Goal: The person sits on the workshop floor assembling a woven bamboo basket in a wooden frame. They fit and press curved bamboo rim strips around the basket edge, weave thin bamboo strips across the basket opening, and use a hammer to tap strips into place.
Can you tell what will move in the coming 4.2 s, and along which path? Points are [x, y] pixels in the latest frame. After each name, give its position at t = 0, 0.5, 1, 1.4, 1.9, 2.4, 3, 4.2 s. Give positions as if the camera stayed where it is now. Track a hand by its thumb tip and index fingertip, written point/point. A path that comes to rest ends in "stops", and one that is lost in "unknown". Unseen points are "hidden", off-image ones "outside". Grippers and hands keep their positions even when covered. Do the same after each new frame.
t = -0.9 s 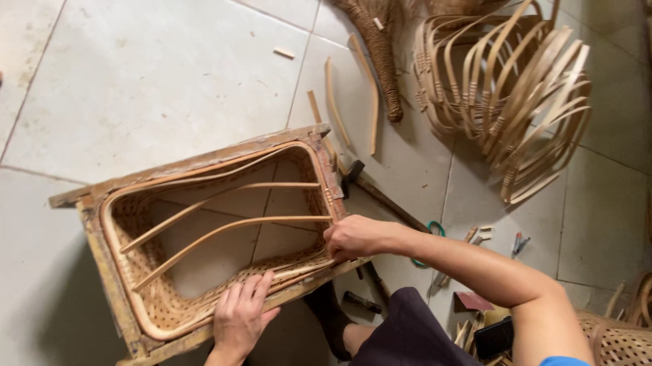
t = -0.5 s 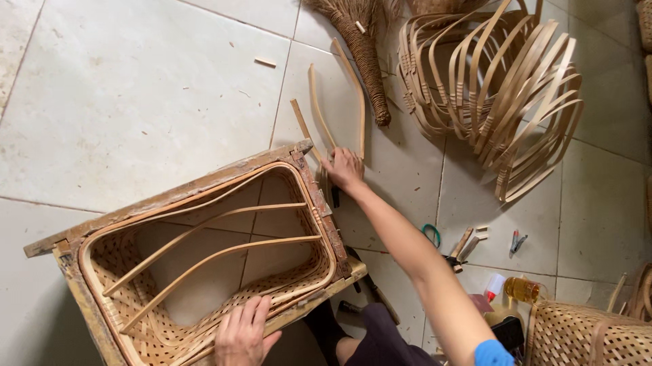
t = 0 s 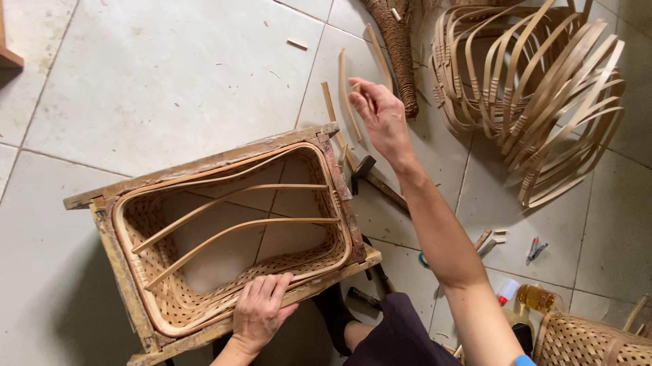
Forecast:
thin bamboo strip: [358, 94] [304, 228] [307, 224] [305, 221] [311, 223] [305, 225] [298, 204] [298, 204]
thin bamboo strip: hidden hidden hidden hidden hidden hidden [343, 148] [266, 228]
left hand: [294, 306]/[288, 274] [298, 301]/[289, 273] [306, 299]/[288, 271] [256, 169]/[250, 150] [253, 161]/[250, 157] [247, 164]/[244, 156] [268, 320]/[256, 287] [270, 309]/[260, 290]
right hand: [352, 90]/[347, 81] [291, 148]/[286, 157] [285, 153]/[286, 162] [275, 152]/[283, 154] [282, 161]/[283, 167] [264, 165]/[277, 160] [341, 140]/[346, 143] [255, 159]/[257, 168]

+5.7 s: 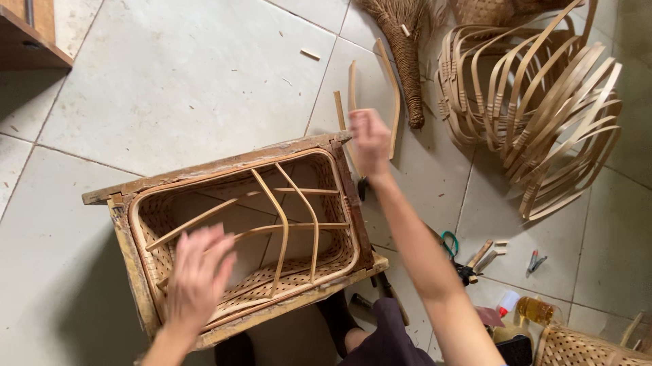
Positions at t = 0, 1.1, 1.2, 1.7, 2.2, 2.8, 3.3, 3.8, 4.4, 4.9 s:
curved bamboo strip: [352, 102] [255, 231] [251, 234] [261, 230] [265, 235] [259, 237] [247, 229] stops
straight bamboo strip: [340, 117] [340, 117] [340, 117] [340, 117] [340, 117] [340, 117] [340, 117] [338, 120] [226, 218] [211, 240]
left hand: [235, 258]/[231, 240] [252, 316]/[243, 294] [245, 311]/[241, 293] [249, 263]/[232, 239] [214, 171]/[215, 162] [209, 176]/[210, 167] [141, 205]/[143, 199] [140, 207]/[141, 202] [151, 189]/[154, 182] [159, 184]/[159, 177]
right hand: [353, 122]/[346, 123] [233, 150]/[225, 159] [232, 156]/[230, 165] [247, 165]/[250, 171] [244, 180]/[249, 179] [230, 189]/[231, 181] [357, 146]/[361, 148] [322, 115]/[333, 95] [238, 116]/[225, 119] [202, 170]/[206, 176]

